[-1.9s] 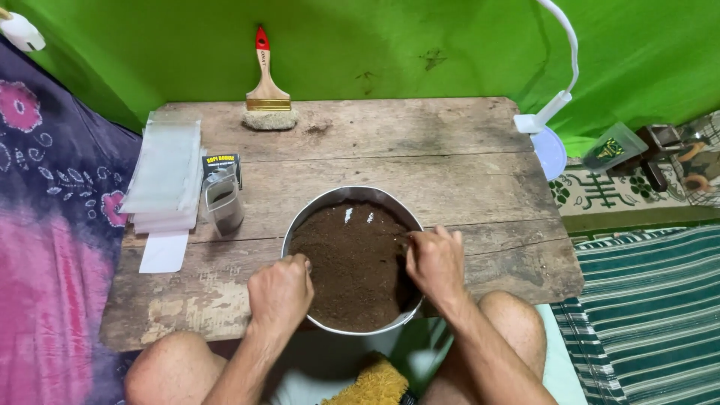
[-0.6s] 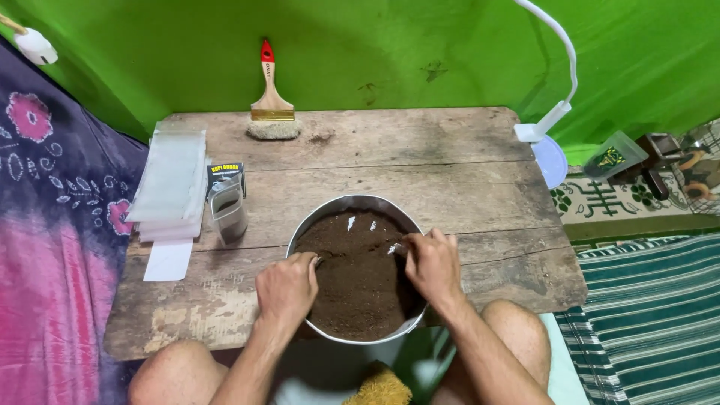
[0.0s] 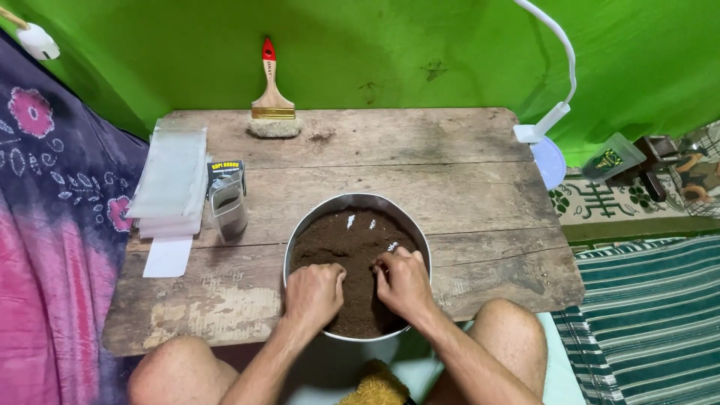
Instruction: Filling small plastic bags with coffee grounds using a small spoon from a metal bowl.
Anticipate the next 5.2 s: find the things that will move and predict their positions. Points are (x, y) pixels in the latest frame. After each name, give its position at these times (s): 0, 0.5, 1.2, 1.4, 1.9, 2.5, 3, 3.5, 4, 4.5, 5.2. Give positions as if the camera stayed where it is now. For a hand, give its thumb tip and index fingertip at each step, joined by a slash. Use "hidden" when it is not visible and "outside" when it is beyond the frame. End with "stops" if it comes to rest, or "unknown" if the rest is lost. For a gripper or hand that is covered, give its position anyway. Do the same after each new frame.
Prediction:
small white measuring spoon: (329, 266) (339, 273) (331, 278) (328, 279) (321, 266) (321, 237) (324, 240) (317, 234) (310, 234) stops
small white measuring spoon: (376, 267) (382, 263) (389, 267) (391, 268) (399, 246) (391, 231) (376, 223) (361, 215) (336, 217) (352, 222) (373, 228)
left hand: (337, 277)/(338, 279) (330, 271)/(332, 270) (325, 287)/(322, 296) (322, 279)/(323, 278) (314, 264)/(316, 263) (317, 246)/(322, 245) (320, 251)/(326, 248) (315, 248)/(318, 241) (307, 247)/(310, 241) (301, 244)/(303, 239) (309, 250)/(312, 246)
right hand: (382, 272)/(379, 268) (392, 264)/(388, 260) (387, 280)/(385, 287) (402, 266)/(401, 261) (411, 246)/(406, 242) (395, 244)/(390, 243) (375, 244)/(369, 245) (369, 222)/(362, 219) (343, 225)/(333, 223) (322, 253)/(311, 251) (379, 235)/(371, 232)

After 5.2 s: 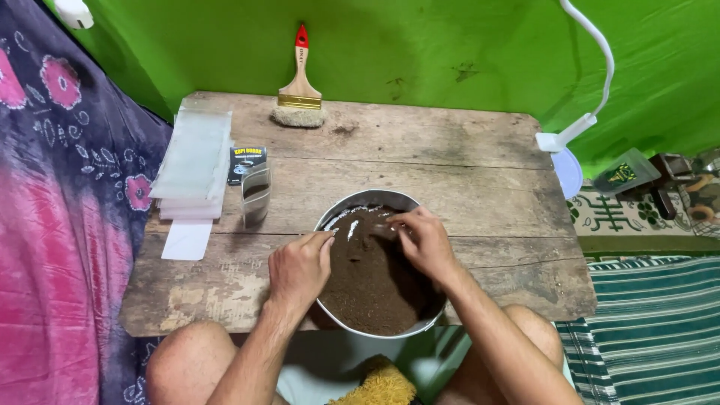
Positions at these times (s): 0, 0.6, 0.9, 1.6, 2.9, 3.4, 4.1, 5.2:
small white measuring spoon: (333, 232) hidden hidden (330, 273) (346, 292) (354, 276) (348, 272) (334, 262)
small white measuring spoon: (393, 225) (387, 261) (397, 261) (419, 260) (399, 269) (395, 289) hidden (383, 255)
left hand: (330, 242)/(333, 239) (342, 261)/(341, 266) (333, 264)/(331, 270) (321, 269)/(320, 271) (343, 298)/(342, 294) (345, 277)/(347, 274) (345, 278)/(347, 275) (329, 267)/(332, 262)
right hand: (398, 233)/(390, 229) (393, 264)/(388, 260) (405, 264)/(400, 259) (427, 256)/(425, 252) (407, 267)/(401, 263) (407, 290)/(407, 290) (427, 266)/(430, 269) (392, 258)/(398, 257)

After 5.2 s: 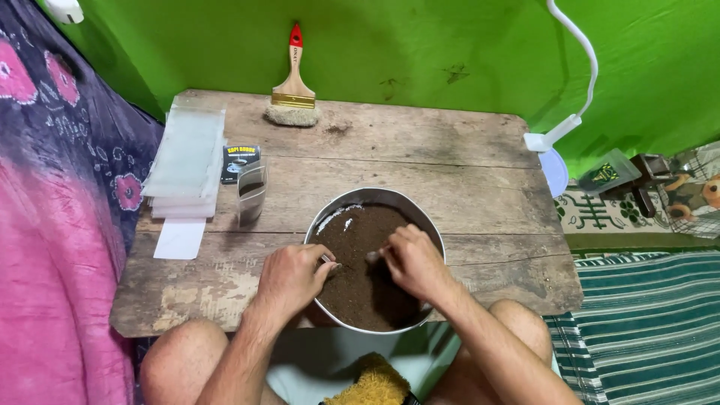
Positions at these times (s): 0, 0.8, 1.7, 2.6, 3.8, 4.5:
small white measuring spoon: (378, 254) (355, 239) (388, 236) (405, 269) (401, 234) (380, 257)
right hand: (387, 257)/(392, 256) (363, 240)/(373, 240) (392, 248)/(399, 250) (417, 269)/(422, 271) (407, 241)/(409, 243) (389, 257)/(389, 258)

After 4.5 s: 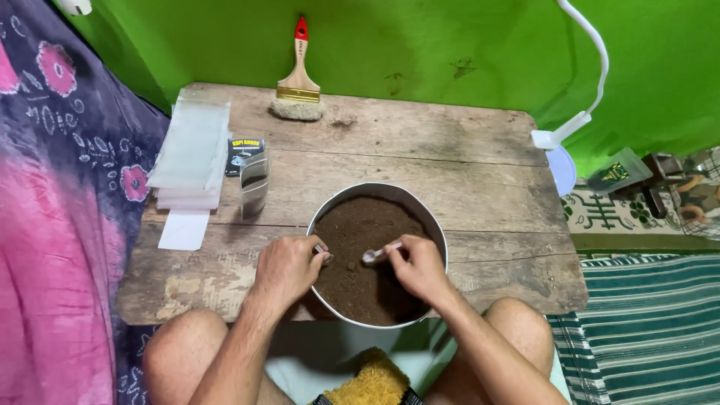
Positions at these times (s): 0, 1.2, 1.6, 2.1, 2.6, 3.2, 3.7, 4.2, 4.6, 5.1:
small white measuring spoon: (323, 253) (329, 246) (336, 239) (337, 232) stops
small white measuring spoon: (380, 252) (409, 234) (399, 244) (399, 243) (400, 243) (398, 245) (404, 238) (398, 247) (408, 238) (364, 239)
clear plastic pouch with coffee grounds: (254, 189) (254, 189) (254, 189) (254, 189) (253, 185) (266, 185) (255, 193) (305, 239) (318, 244) (316, 253)
left hand: (319, 258)/(321, 255) (326, 251)/(328, 248) (332, 240)/(333, 240) (328, 236)/(322, 224) (275, 204)/(210, 166) (273, 211)/(270, 152) (288, 198)/(248, 154) (334, 259)/(298, 205) (337, 263)/(320, 213) (341, 273)/(333, 221)
right hand: (389, 252)/(390, 254) (415, 236)/(418, 238) (405, 245)/(407, 247) (406, 244)/(407, 246) (407, 243)/(408, 245) (409, 243)/(408, 247) (408, 241)/(405, 239) (403, 248)/(398, 243) (417, 239)/(412, 232) (371, 237)/(365, 231)

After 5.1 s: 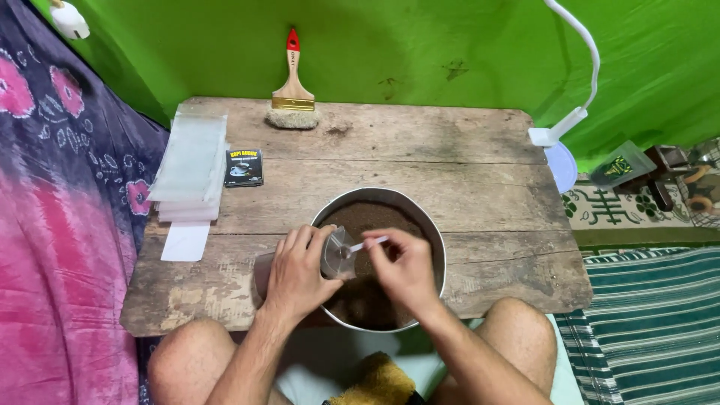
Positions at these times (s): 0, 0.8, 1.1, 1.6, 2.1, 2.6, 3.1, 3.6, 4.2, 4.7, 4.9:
small white measuring spoon: (362, 245) (412, 242) (376, 246) (399, 260) (392, 247) (398, 244) (401, 235) (399, 240) (371, 259) (388, 257) (403, 244)
clear plastic pouch with coffee grounds: (315, 261) (317, 258) (307, 269) (315, 256) (311, 272) (318, 252) (306, 269) (317, 252) (313, 276) (319, 258) (306, 265)
left hand: (342, 280)/(333, 229) (338, 283)/(330, 228) (340, 287)/(338, 232) (338, 279)/(323, 224) (343, 291)/(343, 236) (335, 274)/(318, 221) (334, 282)/(333, 230) (336, 273)/(317, 223) (348, 292)/(345, 235) (339, 279)/(323, 226) (336, 282)/(326, 231)
right hand: (369, 244)/(363, 237) (421, 242)/(416, 235) (385, 246)/(379, 238) (401, 263)/(397, 258) (400, 245)/(397, 238) (406, 245)/(399, 239) (412, 232)/(408, 228) (409, 241)/(403, 234) (374, 260)/(368, 254) (394, 257)/(388, 252) (414, 242)/(409, 236)

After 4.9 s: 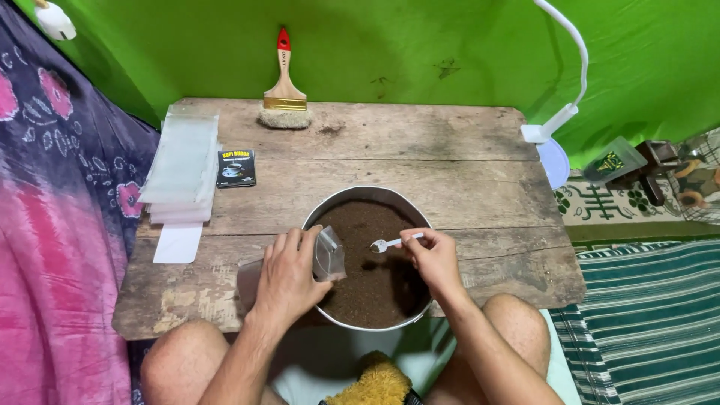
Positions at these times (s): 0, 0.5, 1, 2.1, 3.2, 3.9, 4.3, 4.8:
small white measuring spoon: (395, 242) (400, 241) (397, 258) hidden hidden (386, 262) (389, 257) (391, 231)
clear plastic pouch with coffee grounds: (298, 266) (306, 246) (285, 274) (354, 239) (347, 242) (309, 244) (317, 253) (317, 254)
left hand: (329, 281)/(317, 230) (328, 266)/(302, 219) (283, 275)/(295, 210) (369, 278)/(337, 248) (368, 278)/(320, 218) (310, 271)/(298, 212) (310, 278)/(314, 223) (316, 280)/(314, 224)
right hand: (406, 239)/(401, 234) (411, 241)/(404, 236) (347, 276)/(334, 259) (394, 268)/(396, 226) (368, 271)/(367, 267) (393, 271)/(402, 253) (394, 259)/(390, 255) (402, 231)/(403, 217)

